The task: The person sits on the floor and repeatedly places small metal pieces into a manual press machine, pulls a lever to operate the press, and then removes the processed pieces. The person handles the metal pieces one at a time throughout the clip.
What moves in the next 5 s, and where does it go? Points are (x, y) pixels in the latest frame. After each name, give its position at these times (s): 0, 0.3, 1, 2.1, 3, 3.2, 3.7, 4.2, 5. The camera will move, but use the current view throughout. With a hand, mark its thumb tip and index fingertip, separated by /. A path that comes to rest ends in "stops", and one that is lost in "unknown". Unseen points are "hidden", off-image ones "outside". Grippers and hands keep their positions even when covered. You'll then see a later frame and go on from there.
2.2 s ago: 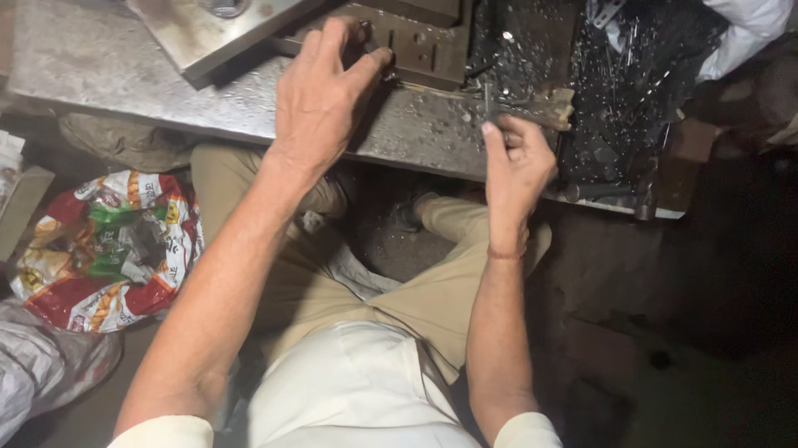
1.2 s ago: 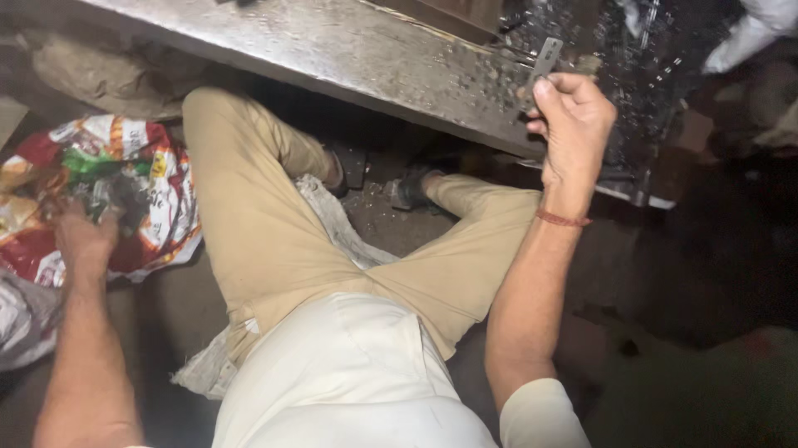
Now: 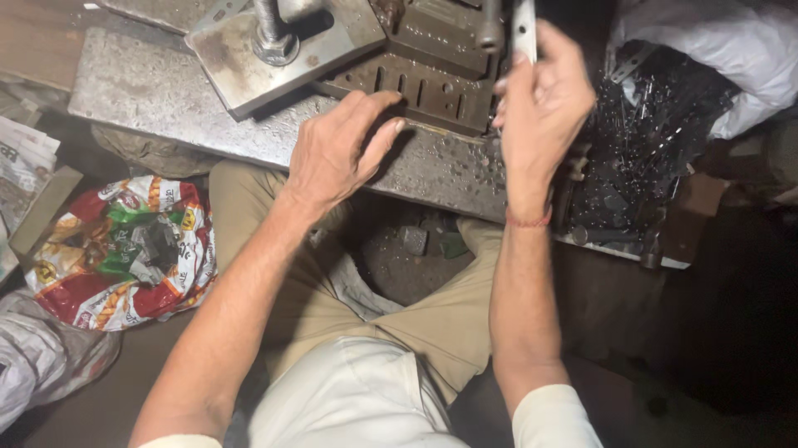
small metal plate with holes: (525, 31) (518, 69) (457, 30) (413, 18) hidden hidden hidden hidden hidden
small metal plate with holes: hidden (418, 24) (418, 24) hidden (368, 178) (183, 241) (119, 267) hidden hidden
small metal plate with holes: hidden hidden hidden hidden hidden (517, 99) (446, 220) (372, 259) (503, 29)
left hand: (400, 125)/(393, 97) (393, 117)/(385, 84) (396, 127)/(386, 75) (386, 117)/(377, 73) (351, 183)/(354, 167) (189, 236)/(179, 219) (142, 258)/(80, 247) (359, 259)/(365, 252) (369, 119)/(357, 89)
right hand: (520, 54)/(531, 25) (508, 72)/(512, 37) (488, 63)/(506, 56) (438, 29)/(457, 26) (505, 140)/(507, 107) (507, 136)/(507, 125) (451, 215)/(452, 199) (381, 278)/(383, 266) (504, 44)/(514, 12)

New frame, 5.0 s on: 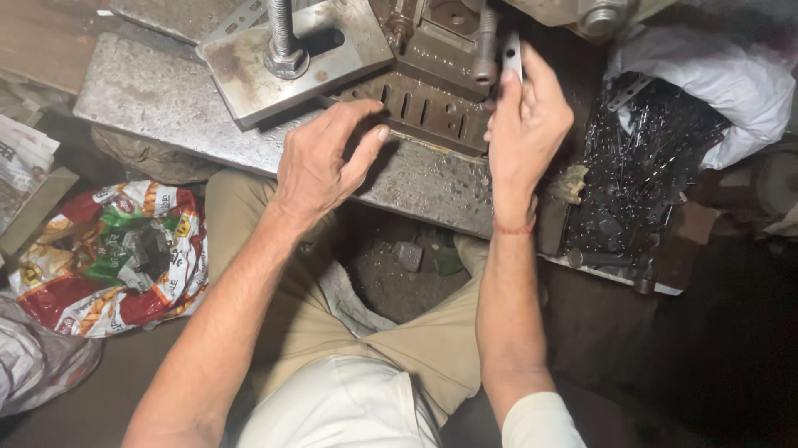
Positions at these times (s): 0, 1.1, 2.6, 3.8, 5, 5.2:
small metal plate with holes: (511, 56) (475, 62) (477, 40) hidden hidden hidden
small metal plate with holes: hidden hidden hidden (531, 132) (492, 228) (516, 177)
left hand: (383, 134)/(374, 106) (376, 133)/(366, 109) (385, 132)/(374, 89) (412, 163)/(413, 141) (187, 243)/(151, 216) (288, 207)/(270, 180)
right hand: (512, 70)/(522, 42) (501, 96)/(503, 85) (471, 44)/(487, 37) (525, 132)/(538, 128) (491, 230)/(495, 221) (504, 202)/(513, 190)

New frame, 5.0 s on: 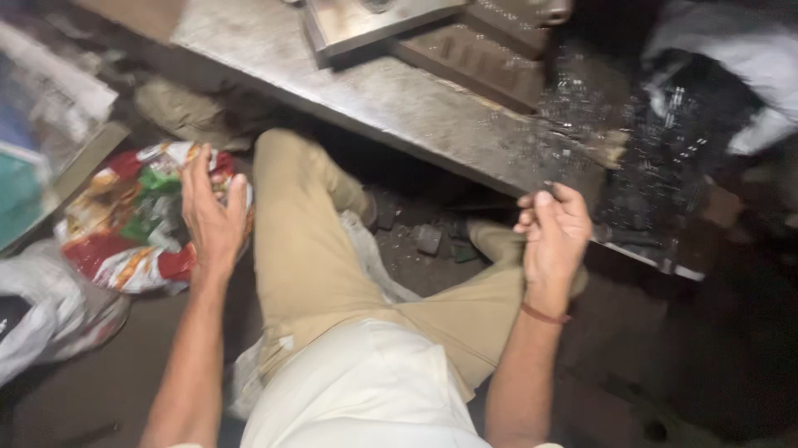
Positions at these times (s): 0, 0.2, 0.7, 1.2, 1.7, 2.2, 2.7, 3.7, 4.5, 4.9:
small metal plate with holes: hidden hidden hidden outside outside outside hidden hidden (495, 115) (272, 175)
small metal plate with holes: (546, 192) (585, 138) (610, 17) (585, 52) (550, 33) (497, 89) (529, 59) outside hidden hidden
left hand: (241, 184)/(210, 152) (371, 140)/(364, 109) (463, 71)/(461, 43) (459, 69)/(458, 40) (459, 73)/(456, 34) (472, 90)/(468, 76) (469, 96)/(471, 32) (460, 85)/(464, 40) (473, 124)/(487, 109) (254, 190)/(247, 170)
right hand: (545, 193)/(549, 185) (569, 162)/(578, 152) (601, 29)/(611, 6) (588, 66)/(595, 59) (566, 60)/(569, 53) (506, 110)/(509, 100) (549, 90)/(568, 83) outside/(555, 5) (591, 168)/(597, 166) (575, 70)/(587, 75)

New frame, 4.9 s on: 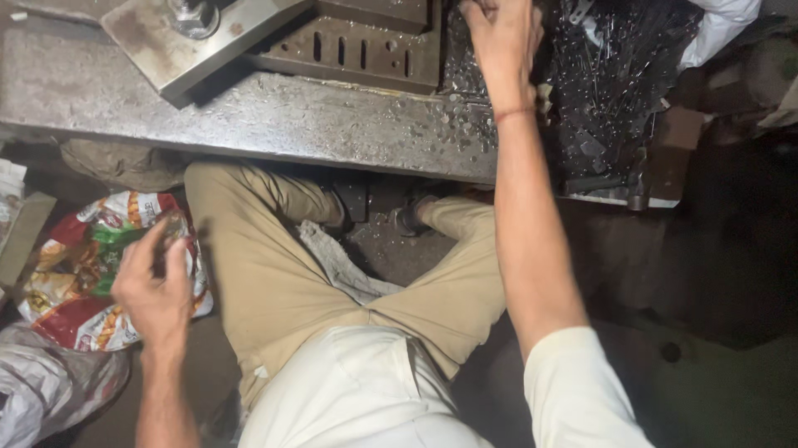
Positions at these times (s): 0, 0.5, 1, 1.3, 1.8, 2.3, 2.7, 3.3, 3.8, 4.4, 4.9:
small metal plate with holes: (178, 227) (130, 268) (115, 274) hidden hidden hidden hidden hidden hidden hidden hidden
small metal plate with holes: hidden (468, 1) (472, 44) (517, 47) (347, 167) (423, 19) outside outside (330, 87) outside hidden
left hand: (178, 241)/(163, 225) (142, 286)/(131, 277) (129, 278)/(112, 269) (117, 297)/(100, 287) (327, 199)/(316, 153) (304, 93)/(287, 60) (296, 90)/(273, 56) (292, 82)/(260, 39) (308, 99)/(302, 78) (303, 90)/(269, 41) (304, 89)/(273, 41)
right hand: outside (464, 10)/(471, 13) (497, 58)/(509, 22) (524, 35)/(508, 51) (380, 182)/(376, 156) (427, 65)/(431, 45) outside outside (353, 98)/(352, 83) outside outside

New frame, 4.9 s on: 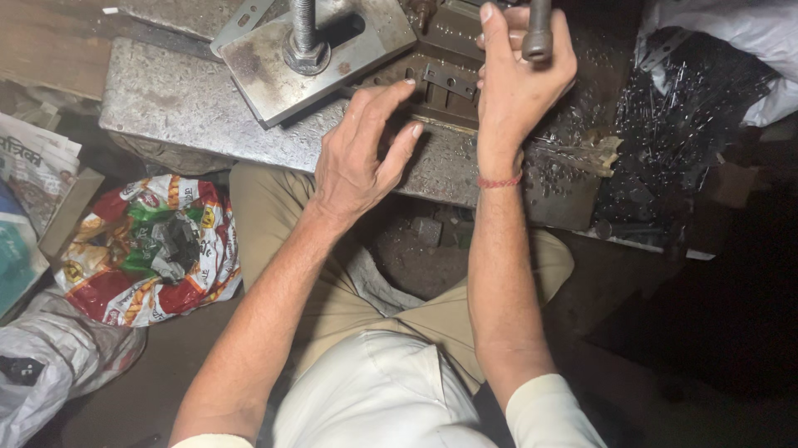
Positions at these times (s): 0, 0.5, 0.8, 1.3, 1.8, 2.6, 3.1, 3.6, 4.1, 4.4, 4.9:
small metal plate with holes: (449, 81) (449, 81) (469, 111) (333, 222) (191, 258) hidden hidden hidden hidden hidden hidden
small metal plate with holes: hidden hidden hidden hidden hidden (422, 215) (418, 245) (460, 235) (572, 19) (545, 32) (540, 52)
left hand: (418, 128)/(407, 84) (417, 126)/(422, 89) (430, 129)/(457, 99) (325, 223)/(326, 213) (197, 278)/(193, 270) (244, 252)/(230, 229) (405, 246)/(418, 234) (446, 235)/(451, 221) (389, 129)/(383, 105) (385, 122)/(378, 96) (379, 122)/(372, 100)
right hand: (492, 10)/(505, 20) (523, 112)/(533, 121) (590, 175)/(596, 177) (540, 94)/(551, 83) (520, 114)/(538, 110) (428, 233)/(433, 224) (441, 252)/(442, 243) (472, 250)/(477, 232) (561, 24)/(568, 4) (550, 55)/(560, 27) (539, 82)/(546, 70)

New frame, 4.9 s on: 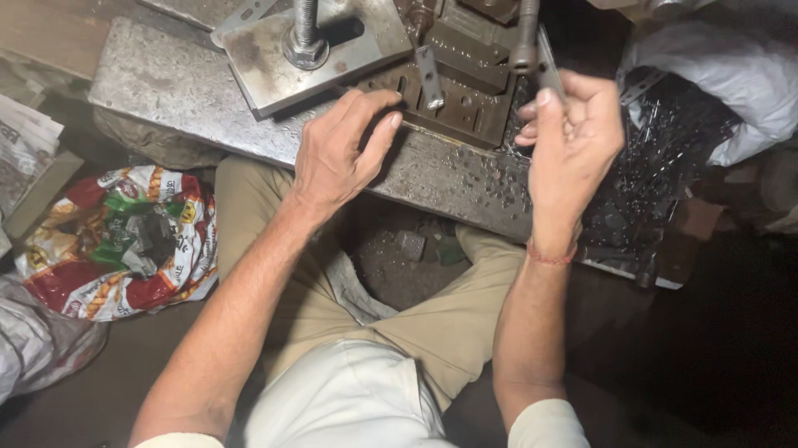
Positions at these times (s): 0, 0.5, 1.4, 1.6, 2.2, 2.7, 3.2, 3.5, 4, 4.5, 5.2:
small metal plate with holes: (429, 77) (429, 77) (429, 77) (429, 77) (388, 157) (366, 199) hidden hidden hidden hidden hidden
small metal plate with holes: (549, 67) (430, 135) (499, 30) hidden hidden hidden hidden hidden hidden hidden hidden
handful of dark metal strips: hidden hidden hidden hidden hidden hidden (662, 189) (662, 189) (667, 185) (679, 184) (758, 193)
left hand: (395, 121)/(391, 100) (409, 142)/(410, 126) (403, 129)/(395, 87) (404, 127)/(395, 86) (419, 138)/(437, 99) (323, 209)/(330, 201) (170, 264)/(167, 258) (169, 270)/(166, 267) (160, 274)/(156, 274) (168, 270)/(166, 274) (158, 297)/(156, 302)
right hand: (546, 94)/(553, 84) (440, 154)/(448, 134) (494, 28)/(508, 26) (486, 25)/(500, 34) (481, 136)/(501, 141) (630, 238)/(653, 237) (638, 186)/(675, 203) (621, 191)/(667, 192) (637, 194)/(678, 197) (649, 194)/(682, 194) (726, 224)/(718, 219)

